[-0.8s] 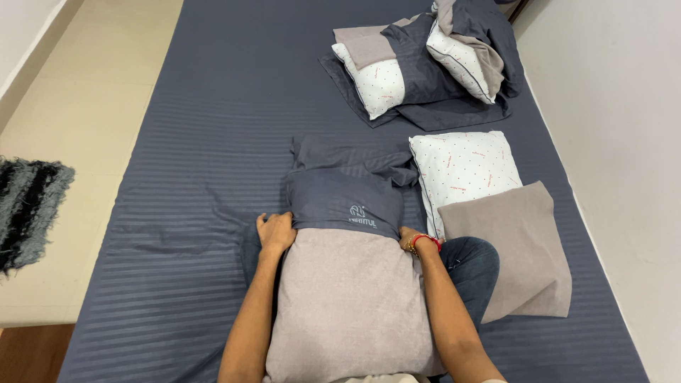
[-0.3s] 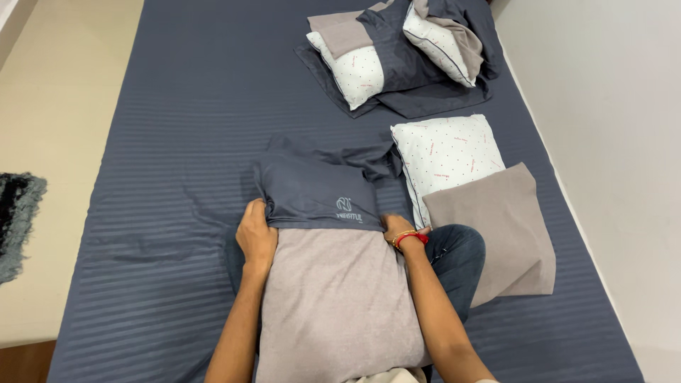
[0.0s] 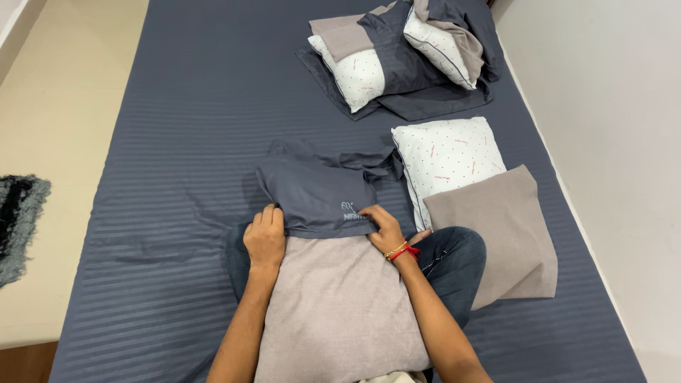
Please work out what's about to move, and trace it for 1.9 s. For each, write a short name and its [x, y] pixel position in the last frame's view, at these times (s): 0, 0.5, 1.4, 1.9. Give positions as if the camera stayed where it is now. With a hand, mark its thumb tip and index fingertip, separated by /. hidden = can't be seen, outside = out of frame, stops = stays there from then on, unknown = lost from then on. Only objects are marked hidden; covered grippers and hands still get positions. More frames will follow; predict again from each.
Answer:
left hand: [276, 216]/[278, 213] [266, 240]/[268, 226] [286, 226]/[286, 227] [291, 225]/[288, 227]
right hand: [372, 231]/[362, 214] [370, 238]/[363, 226] [378, 215]/[378, 217] [367, 226]/[372, 211]

